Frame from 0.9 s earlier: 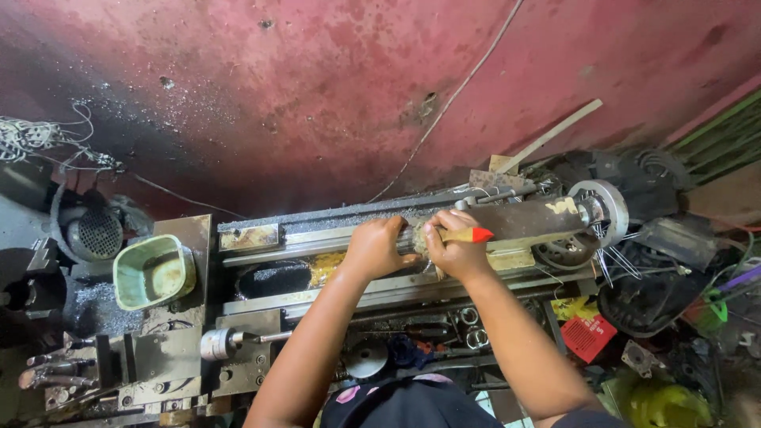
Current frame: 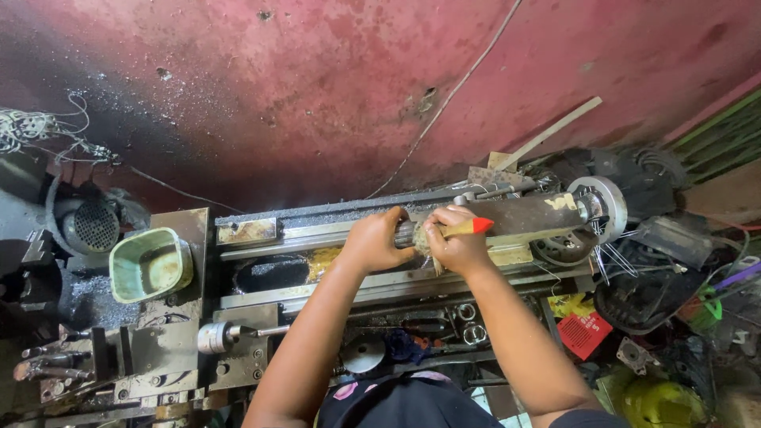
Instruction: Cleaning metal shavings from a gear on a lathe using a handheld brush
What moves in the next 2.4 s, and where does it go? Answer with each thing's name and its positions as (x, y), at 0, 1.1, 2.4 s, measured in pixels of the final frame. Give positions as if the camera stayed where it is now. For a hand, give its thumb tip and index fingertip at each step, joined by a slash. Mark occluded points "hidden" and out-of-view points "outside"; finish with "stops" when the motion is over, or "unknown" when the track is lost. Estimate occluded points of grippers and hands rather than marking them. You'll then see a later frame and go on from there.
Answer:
wooden brush with red tip: (457, 228) (458, 211) (459, 223)
right hand: (424, 220)/(430, 227) (426, 213)/(423, 207) (428, 228)/(421, 229)

